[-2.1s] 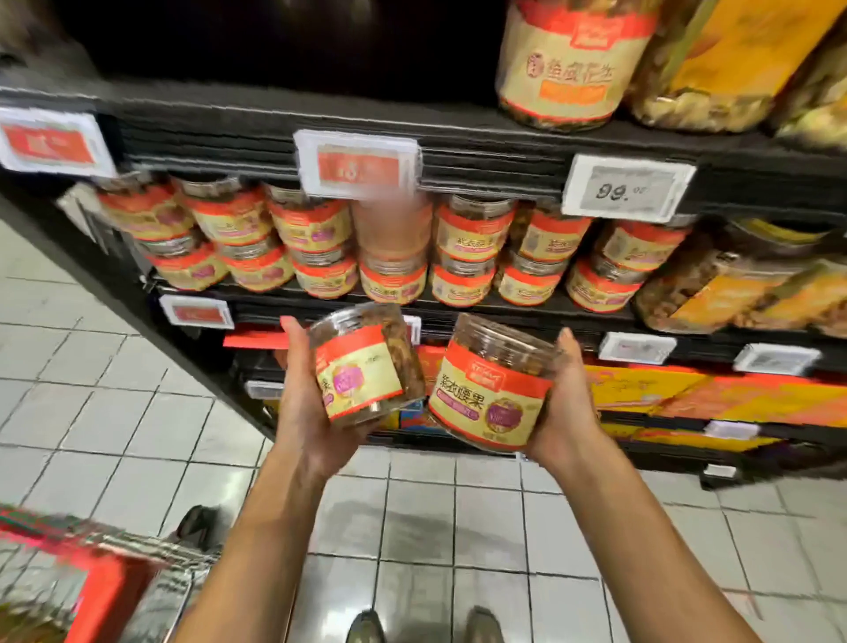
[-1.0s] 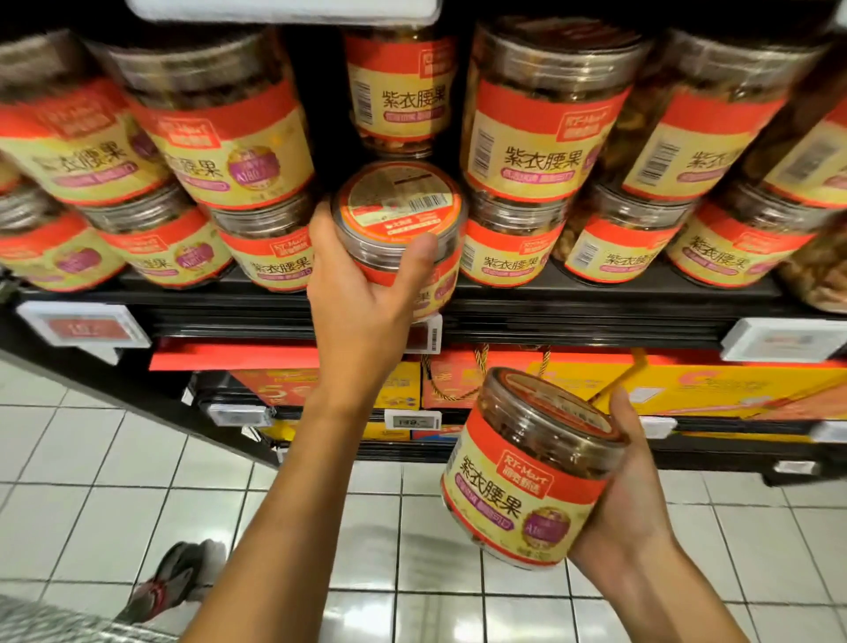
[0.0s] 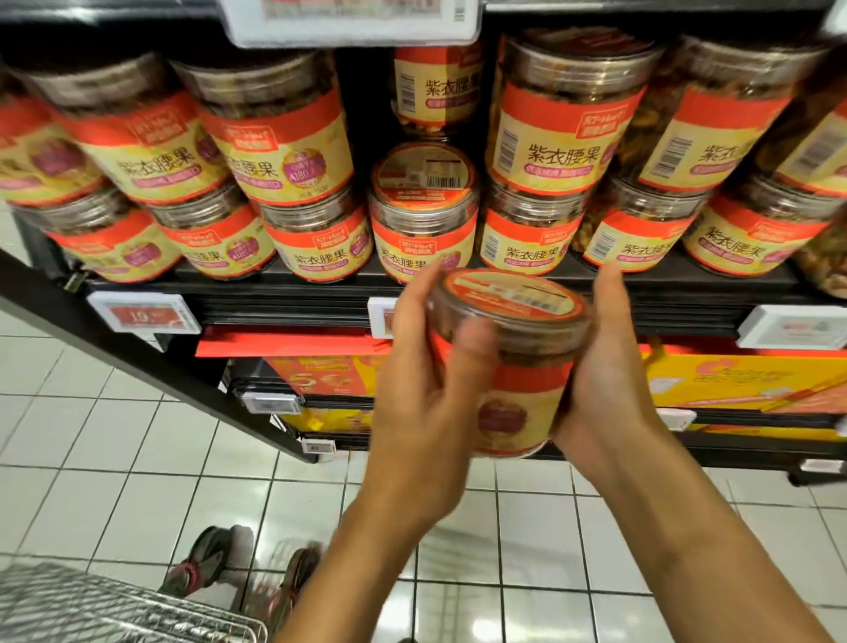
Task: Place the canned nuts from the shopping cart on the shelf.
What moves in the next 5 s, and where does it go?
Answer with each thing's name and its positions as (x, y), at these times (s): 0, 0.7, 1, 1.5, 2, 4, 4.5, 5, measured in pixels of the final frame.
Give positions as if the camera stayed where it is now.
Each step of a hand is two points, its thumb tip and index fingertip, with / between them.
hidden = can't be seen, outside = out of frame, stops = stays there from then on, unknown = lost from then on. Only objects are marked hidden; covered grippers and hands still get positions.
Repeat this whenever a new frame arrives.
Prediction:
cashew jar with red and yellow label: (507, 361) (407, 175) (410, 142) (410, 142) (410, 142) hidden hidden hidden
left hand: (477, 320)/(451, 259) (299, 125)/(341, 127) (296, 162)/(338, 117) (319, 263)/(342, 230) unknown
right hand: (600, 260)/(491, 280) (513, 253)/(468, 217) (527, 195)/(492, 163) (520, 223)/(454, 216) unknown

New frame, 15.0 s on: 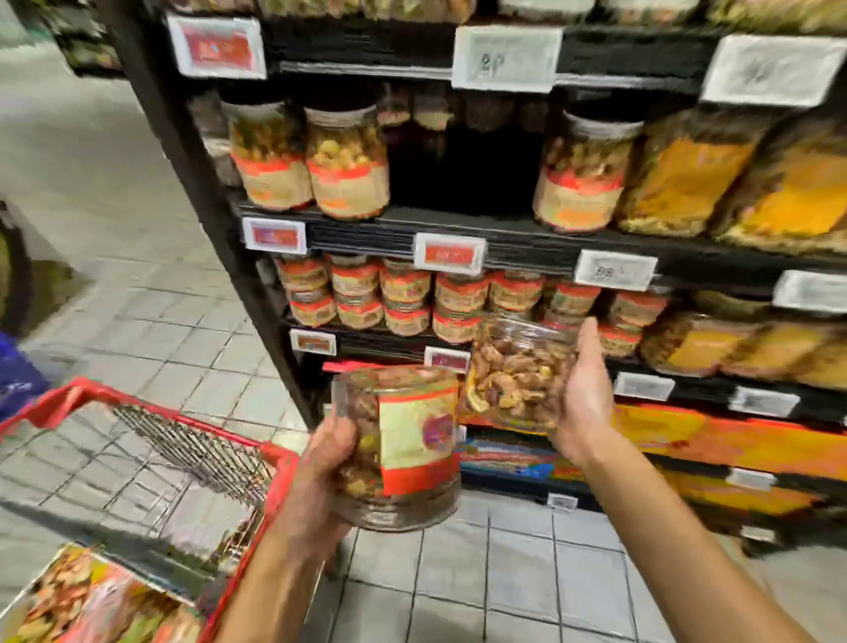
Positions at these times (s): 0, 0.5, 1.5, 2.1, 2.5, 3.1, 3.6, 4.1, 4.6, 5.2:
cashew jar with red and yellow label: (520, 373) (517, 354) (508, 323) (505, 324) (507, 314) (509, 328) stops
cashew jar with red and yellow label: (397, 448) (455, 384) (451, 365) (439, 369) (436, 367) (468, 354) (536, 380) (517, 355) (523, 329) (517, 297)
left hand: (371, 381)/(419, 382) (422, 383)/(459, 375) (431, 361)/(451, 355) (419, 359)/(445, 353) (419, 358)/(442, 351) (467, 336)/(485, 340) (513, 413)/(537, 342) (514, 333)/(504, 330) (487, 313)/(499, 324) (488, 299)/(492, 283)
right hand: (583, 319)/(515, 323) (574, 332)/(545, 333) (529, 328)/(536, 318) (513, 346)/(496, 343) (500, 344)/(498, 339) (502, 332)/(488, 332) (541, 335)/(506, 362) (538, 342)/(515, 347) (549, 326)/(548, 314) (549, 305)/(552, 280)

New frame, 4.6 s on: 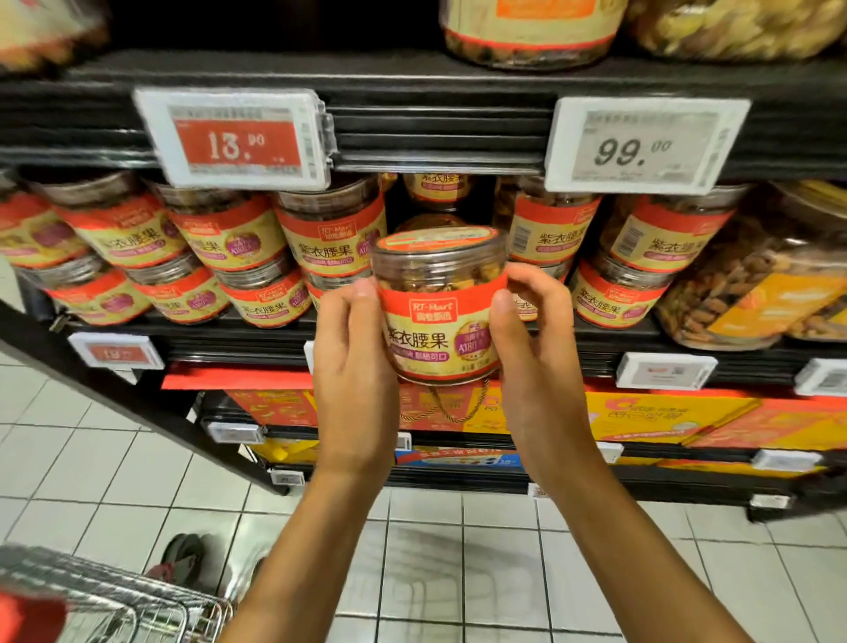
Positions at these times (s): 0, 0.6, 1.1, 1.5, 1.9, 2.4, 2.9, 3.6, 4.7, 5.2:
cashew jar with red and yellow label: (441, 305) (431, 236) (439, 224) stops
cashew jar with red and yellow label: (536, 276) (536, 276) (536, 276) (536, 276) (536, 276) (536, 276) (536, 276) (538, 301) (615, 371) (640, 364)
cashew jar with red and yellow label: (545, 223) (545, 223) (545, 223) (545, 223) (545, 223) (545, 223) (545, 223) (545, 223) (545, 223) (530, 206)
left hand: (368, 276)/(396, 297) (363, 245)/(383, 214) (385, 260)/(401, 228) (389, 272)/(398, 236) (393, 278)/(400, 243) (390, 275)/(401, 244) (532, 301)/(503, 267) (510, 319)/(488, 278) (543, 295)/(573, 290) (516, 207)/(510, 171)
right hand: (496, 294)/(495, 267) (497, 248)/(500, 195) (487, 271)/(483, 231) (487, 281)/(479, 245) (477, 295)/(469, 255) (475, 298)/(463, 263) (576, 296)/(571, 258) (583, 300)/(567, 271) (675, 346)/(635, 341) unknown

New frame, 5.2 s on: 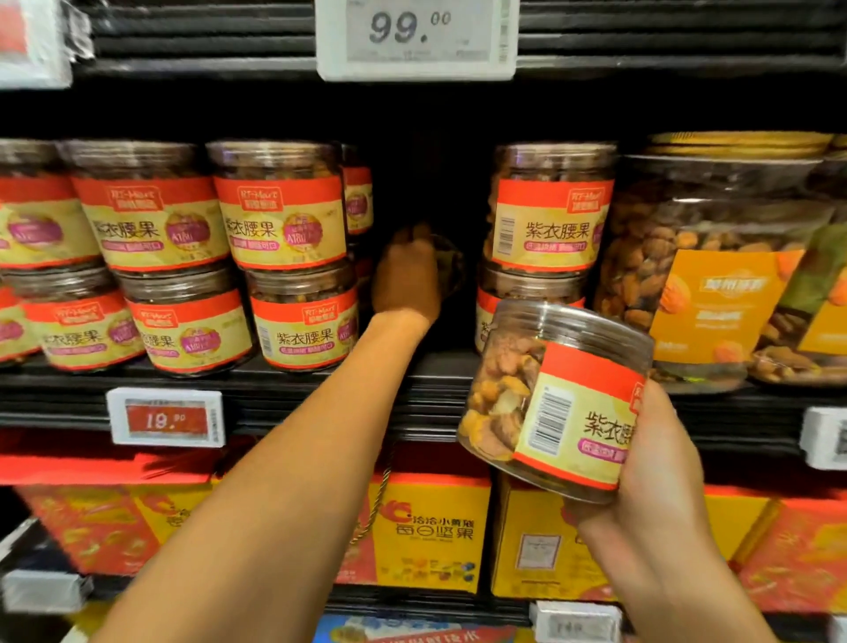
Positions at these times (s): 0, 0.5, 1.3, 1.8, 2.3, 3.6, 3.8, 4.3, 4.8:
cashew jar with red and yellow label: (560, 401) (587, 382) (557, 351) (577, 375) (497, 318) (425, 224) (425, 219) (425, 219) hidden
cashew jar with red and yellow label: (437, 265) (422, 309) (420, 327) (428, 311) (424, 331) (424, 331) (424, 331) (424, 331) hidden
left hand: (418, 261)/(412, 230) (379, 319)/(384, 288) (451, 284)/(414, 343) (460, 346)/(359, 315) (502, 248)/(451, 248) (336, 253)/(358, 248) (359, 288)/(378, 275) (22, 315)/(79, 298) unknown

